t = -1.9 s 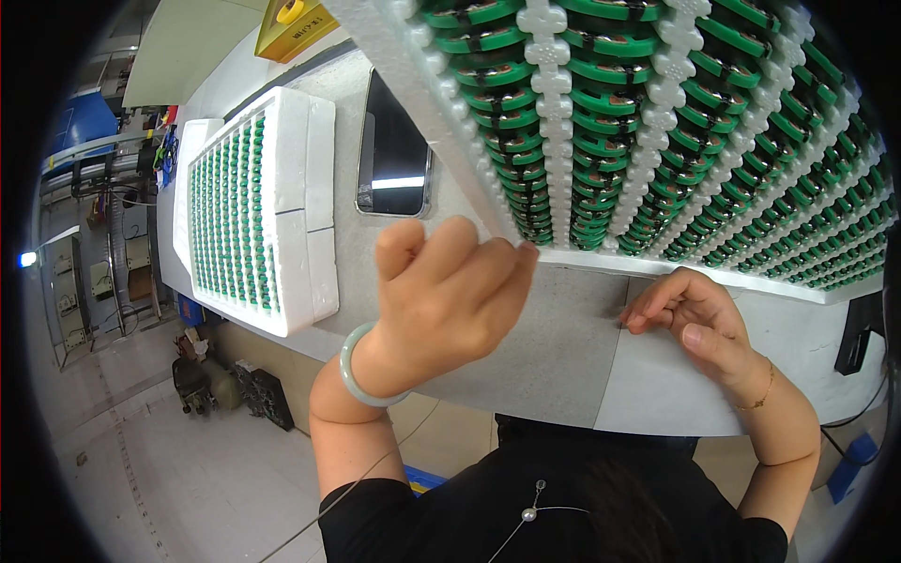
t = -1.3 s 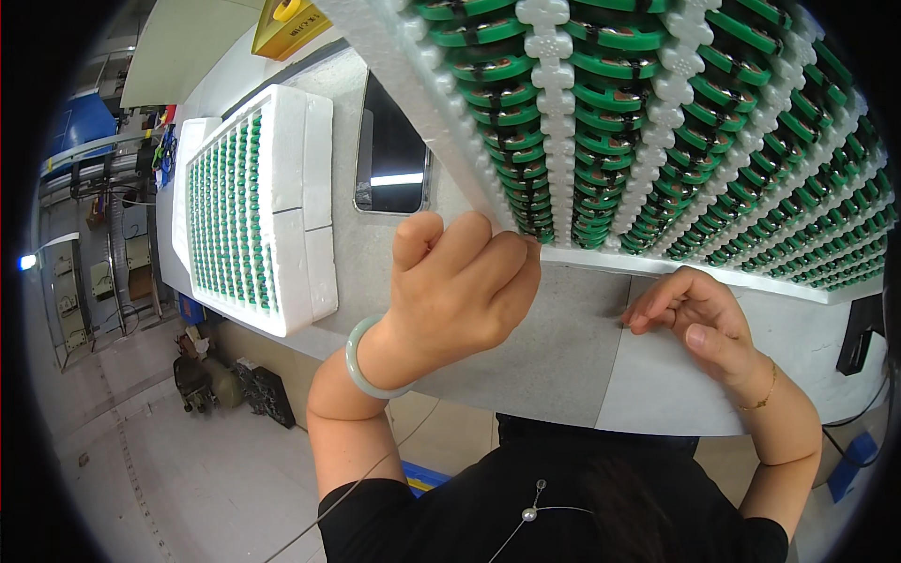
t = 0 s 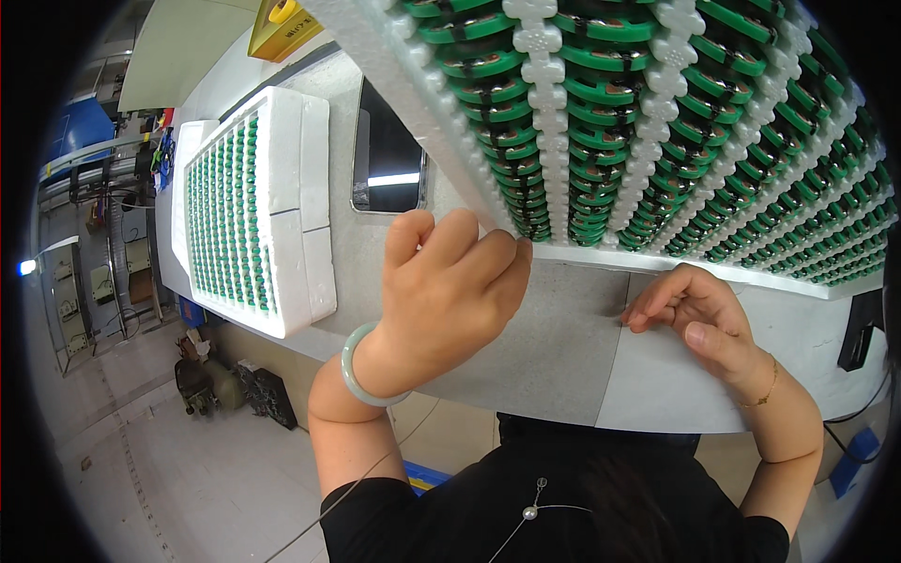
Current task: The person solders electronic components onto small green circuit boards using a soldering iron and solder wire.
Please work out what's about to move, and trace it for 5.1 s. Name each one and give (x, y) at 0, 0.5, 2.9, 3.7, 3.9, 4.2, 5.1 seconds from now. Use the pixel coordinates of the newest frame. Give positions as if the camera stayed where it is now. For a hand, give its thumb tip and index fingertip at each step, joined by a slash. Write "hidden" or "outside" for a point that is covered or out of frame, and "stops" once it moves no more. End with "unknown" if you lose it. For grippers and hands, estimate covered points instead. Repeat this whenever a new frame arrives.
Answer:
solder wire: (386, 455) (382, 451) hidden (189, 264) (302, 326) (588, 422) (605, 427)
left hand: (496, 259)/(521, 250) (510, 268)/(524, 247) (114, 381)/(138, 378) (298, 480)/(286, 464) (541, 486)/(538, 454) (349, 370)/(358, 384) (587, 471)/(601, 426)

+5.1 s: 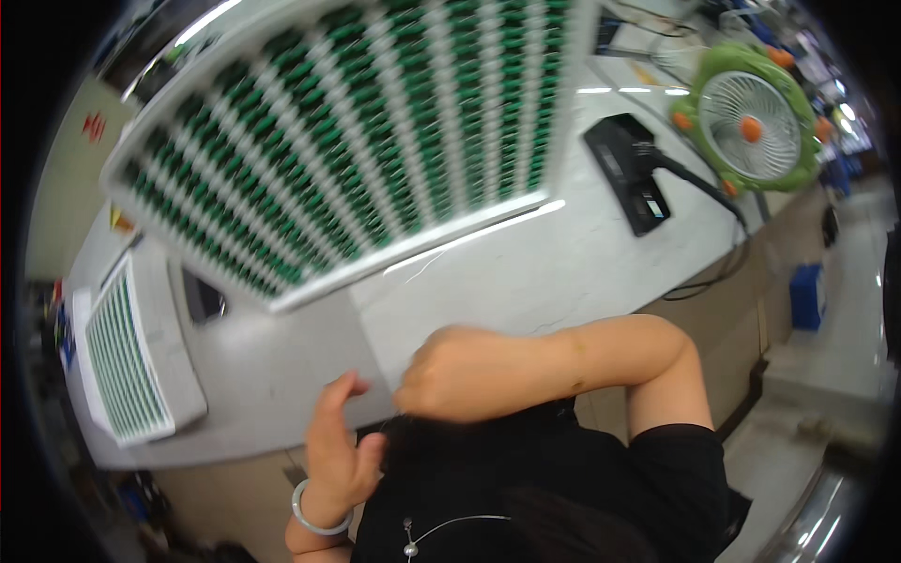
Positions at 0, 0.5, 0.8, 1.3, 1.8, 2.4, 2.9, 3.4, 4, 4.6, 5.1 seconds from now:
black soldering iron: (673, 167) (673, 167) (676, 172) (725, 148) (660, 115) (803, 58) outside (160, 69) (158, 83) (161, 84) (176, 79)
solder wire: (369, 394) (245, 323) (182, 273) (145, 362) (130, 435) (71, 235) (61, 401) (151, 211) (151, 201) stops
white foam tray of green circuit boards: (373, 155) (373, 155) (373, 155) (373, 155) (397, 124) (378, 119) stops
left hand: (382, 435)/(370, 397) (336, 344)/(337, 345) (188, 336)/(203, 332) (129, 239)/(147, 237) (208, 228)/(233, 220) (67, 257)/(69, 248) (121, 262)/(96, 265) (162, 241)/(132, 251) (156, 234)/(129, 249) stops
right hand: (438, 398)/(442, 390) (612, 245)/(613, 245) (682, 179)/(696, 160) (756, 171)/(746, 145) (658, 86)/(646, 72) (846, 142)/(826, 84) unknown

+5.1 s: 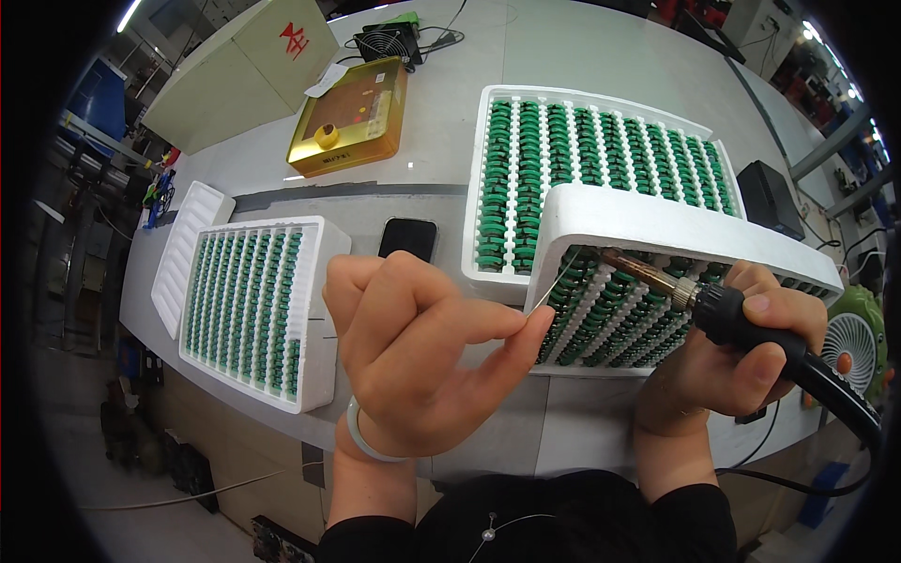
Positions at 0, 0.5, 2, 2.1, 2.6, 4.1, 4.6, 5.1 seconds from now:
black soldering iron: (722, 312) (722, 314) (737, 346) (734, 344) (720, 331) (711, 358) (698, 344) (697, 339)
solder wire: (543, 298) (547, 291) (584, 289) (586, 286) (587, 283) (567, 300) (566, 297) hidden
left hand: (513, 320)/(502, 336) (516, 310)/(507, 323) (569, 307)/(558, 326) (565, 303)/(558, 324) (566, 304)/(560, 325) (531, 310)/(514, 312) (529, 306)/(515, 307) unknown
right hand: (771, 392)/(763, 296) (770, 391)/(762, 295) (732, 379)/(750, 333) (729, 378)/(745, 332) (711, 371)/(728, 322) (705, 424)/(723, 347) (698, 399)/(712, 331) (706, 401)/(711, 324)

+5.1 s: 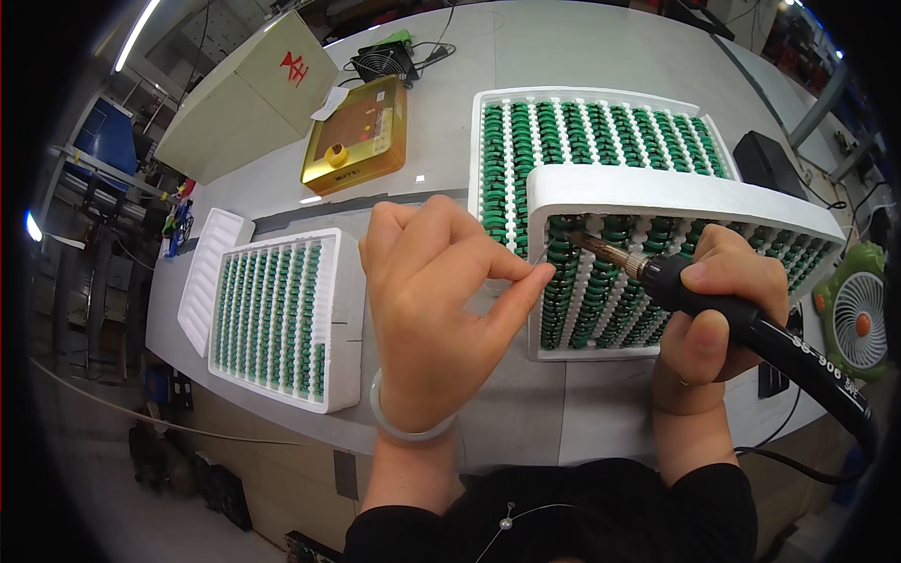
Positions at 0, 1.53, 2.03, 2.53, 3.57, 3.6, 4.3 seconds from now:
black soldering iron: (676, 283) (712, 285) (706, 276) (702, 275) (734, 344) (733, 342) hidden
right hand: (690, 338)/(693, 271) (729, 337)/(727, 272) (714, 330)/(708, 259) (716, 338)/(706, 257) (765, 427)/(768, 340) (764, 425)/(765, 335) unknown

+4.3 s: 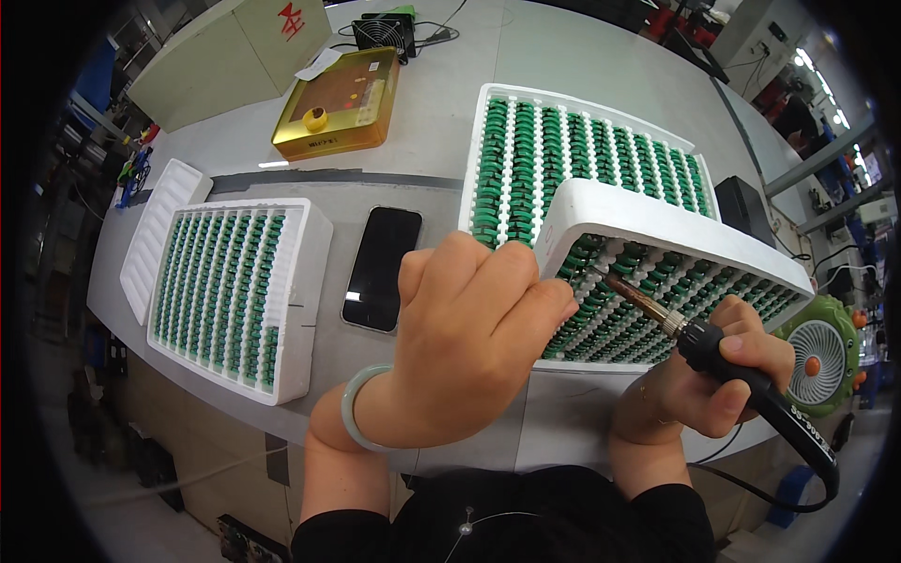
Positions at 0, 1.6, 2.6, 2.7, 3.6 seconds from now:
black soldering iron: hidden (690, 332) (782, 349) (783, 346) (784, 355)
solder wire: (579, 298) (569, 294) (559, 301) (561, 304) (548, 328)
left hand: (556, 308)/(556, 300) (548, 302)/(544, 292) (567, 274)/(545, 256) (568, 271)/(545, 256) (520, 333)/(529, 303)

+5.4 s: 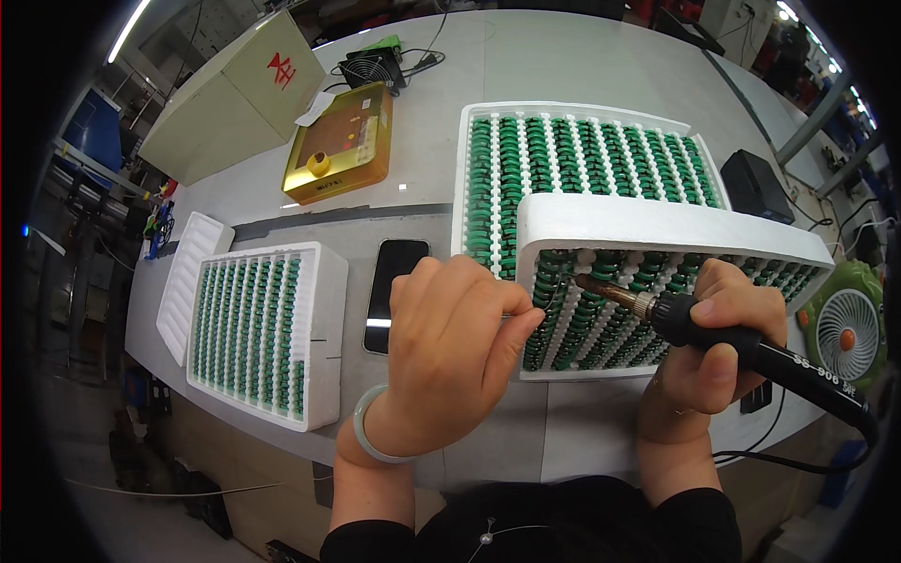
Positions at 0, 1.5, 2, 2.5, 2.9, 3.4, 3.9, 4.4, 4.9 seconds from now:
black soldering iron: (686, 321) (666, 331) (662, 328) (660, 326) (661, 328) (788, 317) (776, 312) (741, 333) (697, 323)
solder wire: (546, 307) (540, 313) (539, 308) (539, 303) (536, 301) (535, 316) (544, 329) (534, 344) (561, 314)
right hand: (715, 361)/(707, 306) (669, 383)/(675, 326) (672, 373)/(677, 320) (673, 373)/(674, 320) (679, 376)/(675, 318) (831, 362)/(813, 295) (816, 373)/(799, 299) (782, 377)/(769, 319) (731, 365)/(716, 309)

